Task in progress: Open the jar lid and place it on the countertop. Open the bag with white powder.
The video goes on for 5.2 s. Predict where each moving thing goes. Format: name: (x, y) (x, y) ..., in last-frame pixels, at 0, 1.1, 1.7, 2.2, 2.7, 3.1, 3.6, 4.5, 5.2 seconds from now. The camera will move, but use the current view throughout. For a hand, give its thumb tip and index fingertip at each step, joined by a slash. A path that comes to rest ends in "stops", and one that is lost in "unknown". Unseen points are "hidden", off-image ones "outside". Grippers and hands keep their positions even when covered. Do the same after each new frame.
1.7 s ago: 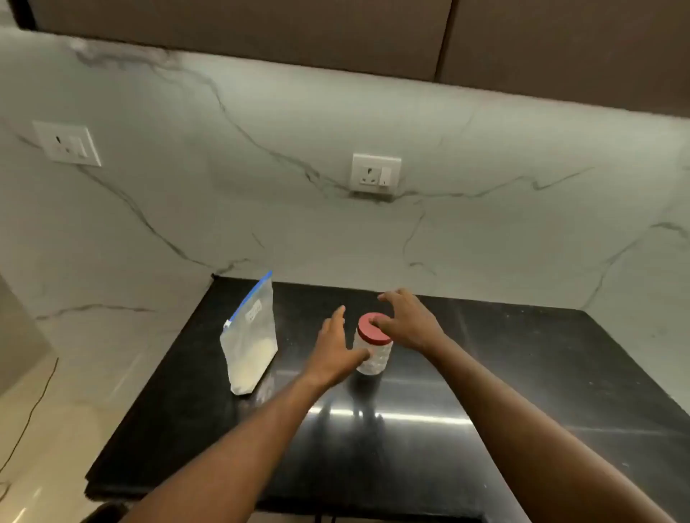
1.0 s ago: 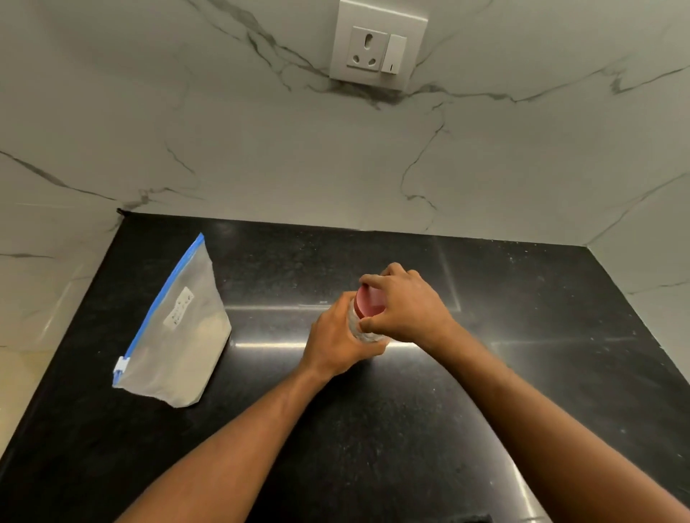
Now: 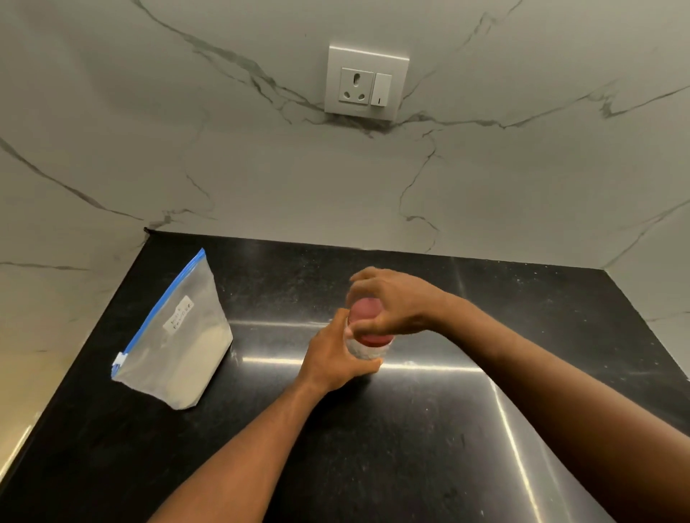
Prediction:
red jar lid: (370, 320) (385, 316) (417, 364) stops
clear plastic bag with blue zipper: (178, 336) (178, 336) (178, 336) (178, 336) (178, 336) (179, 358) (177, 352) (187, 337) (194, 338)
left hand: (385, 363)/(365, 313) (383, 363)/(361, 318) (369, 373)/(326, 324) (292, 359)/(287, 352) (116, 376)/(82, 363) (115, 385)/(105, 367) (93, 378)/(90, 372) (95, 308)/(106, 301) (127, 309)/(129, 296)
right hand: (346, 328)/(344, 300) (382, 340)/(360, 300) (398, 382)/(422, 364) (359, 345)/(368, 337) (135, 367)/(108, 345) (135, 373)/(110, 356) (133, 329)/(108, 312) (173, 258)/(179, 256) (195, 304)/(203, 299)

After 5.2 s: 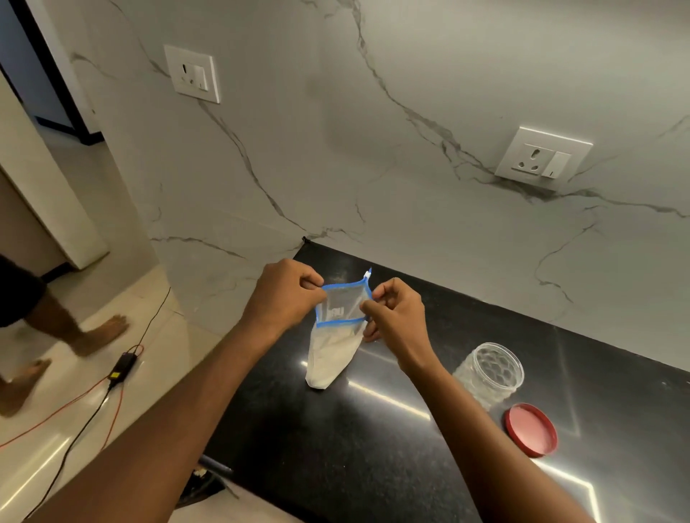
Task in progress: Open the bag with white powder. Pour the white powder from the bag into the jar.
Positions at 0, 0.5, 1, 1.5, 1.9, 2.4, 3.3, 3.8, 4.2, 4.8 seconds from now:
clear plastic bag with blue zipper: (337, 332) (340, 341) (356, 331) (493, 301) (582, 345) (586, 362) (577, 359) (593, 362) (592, 358) (588, 364)
left hand: (316, 292)/(319, 283) (377, 284)/(361, 298) (391, 281)/(378, 297) (560, 237)/(510, 261) (663, 291)/(631, 309) (647, 310)/(646, 328) (547, 309)/(558, 322) (572, 309)/(587, 324) (568, 302)/(577, 317) (528, 314)/(535, 324)
right hand: (365, 303)/(373, 300) (370, 305)/(378, 306) (387, 311)/(397, 308) (546, 334)/(534, 323) (630, 411)/(608, 393) (687, 429)/(682, 429) (672, 385)/outside (677, 385)/(687, 395) (680, 390)/(684, 381) outside

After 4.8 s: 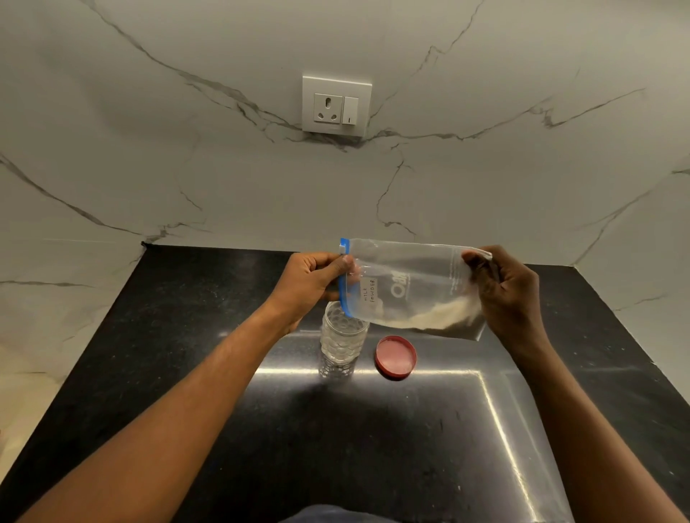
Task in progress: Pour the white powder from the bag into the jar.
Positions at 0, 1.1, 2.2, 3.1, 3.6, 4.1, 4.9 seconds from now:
clear plastic bag with blue zipper: (412, 287) (394, 283) stops
left hand: (346, 261)/(355, 268) (325, 266)/(335, 269) (323, 263)/(332, 269) (320, 266)/(330, 271) (320, 268)/(329, 273) stops
right hand: (470, 254)/(464, 258) (430, 244)/(435, 242) (408, 249)/(429, 267) (403, 246)/(418, 248) (405, 249)/(423, 249) (406, 253)/(426, 253) (404, 256)/(414, 232)

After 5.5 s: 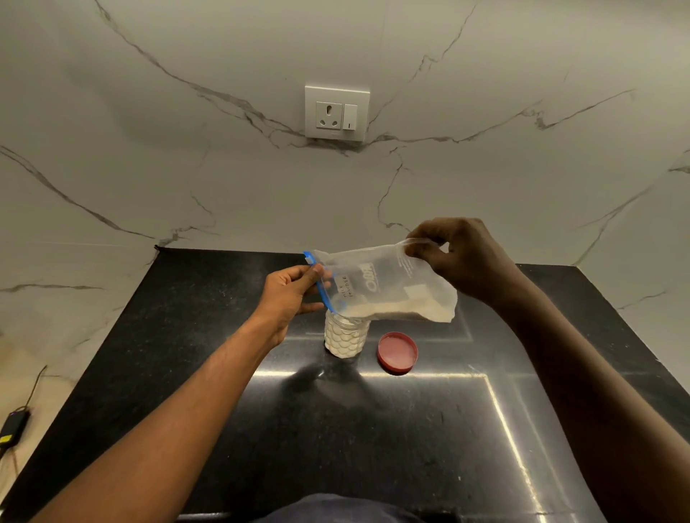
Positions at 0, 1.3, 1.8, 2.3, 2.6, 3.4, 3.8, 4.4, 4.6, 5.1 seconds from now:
right hand: (412, 244)/(406, 241) (405, 226)/(411, 221) (399, 223)/(404, 220) (395, 222)/(400, 220) (393, 221)/(398, 219) (387, 216)/(393, 215) (383, 233)/(392, 227) (417, 280)/(423, 266) (418, 289)/(422, 281) (419, 286)/(420, 271)

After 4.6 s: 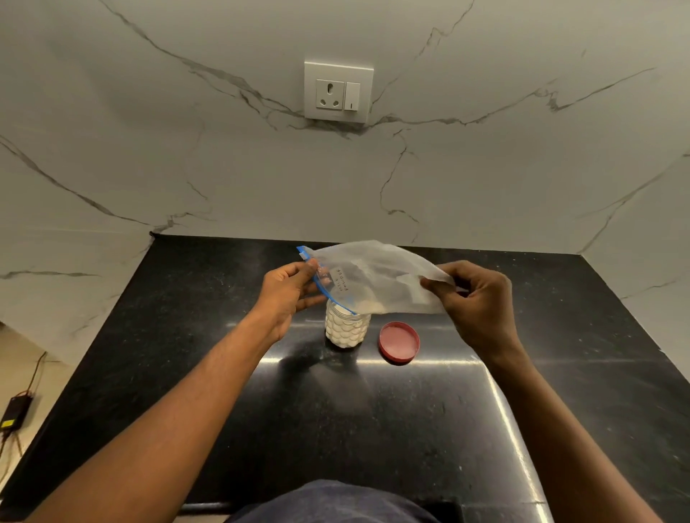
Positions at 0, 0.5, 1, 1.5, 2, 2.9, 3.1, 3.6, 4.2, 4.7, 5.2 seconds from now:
clear plastic bag with blue zipper: (374, 278) (377, 269) (374, 264) (370, 259) (361, 249) stops
left hand: (314, 263)/(322, 267) (313, 263)/(322, 267) (314, 263)/(321, 268) (308, 261)/(319, 264) (310, 271)/(316, 272) (329, 288)/(329, 285) (328, 291)/(329, 286) (328, 293)/(327, 286) (327, 295)/(326, 287) (327, 295)/(325, 286) (331, 298)/(330, 290)
right hand: (423, 280)/(428, 271) (424, 276)/(425, 261) (385, 249)/(409, 205) (414, 271)/(423, 266) (397, 260)/(410, 251) (377, 281)/(394, 254) (387, 281)/(399, 258) (383, 281)/(400, 254) (427, 246)/(431, 241) (432, 249)/(436, 246) (375, 216)/(395, 176)

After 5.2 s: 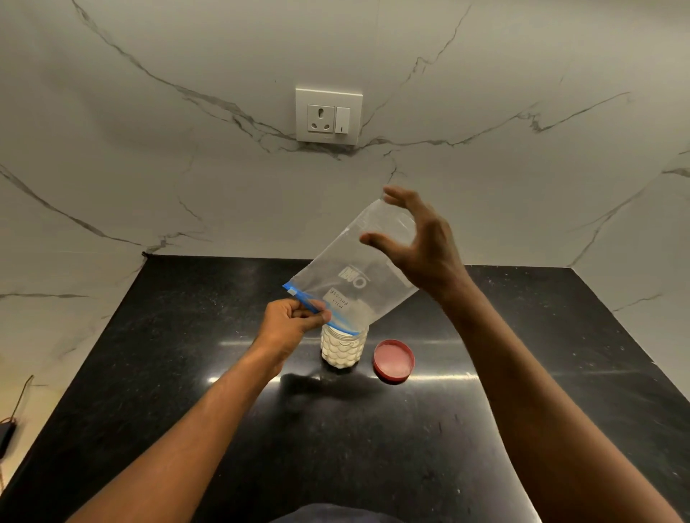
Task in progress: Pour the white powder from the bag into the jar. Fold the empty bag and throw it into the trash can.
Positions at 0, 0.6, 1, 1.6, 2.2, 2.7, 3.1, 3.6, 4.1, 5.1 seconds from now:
clear plastic bag with blue zipper: (357, 270) (363, 276) (368, 274) (329, 242) (260, 288) (261, 320) (272, 308) (254, 325) (240, 288) (208, 345)
left hand: (325, 318)/(323, 310) (318, 298)/(318, 293) (315, 299)/(317, 294) (291, 210)/(290, 200) (266, 249)/(248, 222) (256, 256)/(252, 261) (212, 259)/(212, 260) (225, 323)/(219, 286) (183, 324)/(201, 305) (209, 335)/(223, 327)
right hand: (366, 237)/(385, 198) (387, 236)/(395, 242) (396, 244)/(401, 250) (385, 255)/(389, 243) (290, 240)/(285, 228) (280, 255)/(272, 252) (310, 230)/(304, 231) (279, 311)/(270, 290) (300, 318)/(285, 284) (227, 364)/(209, 312)

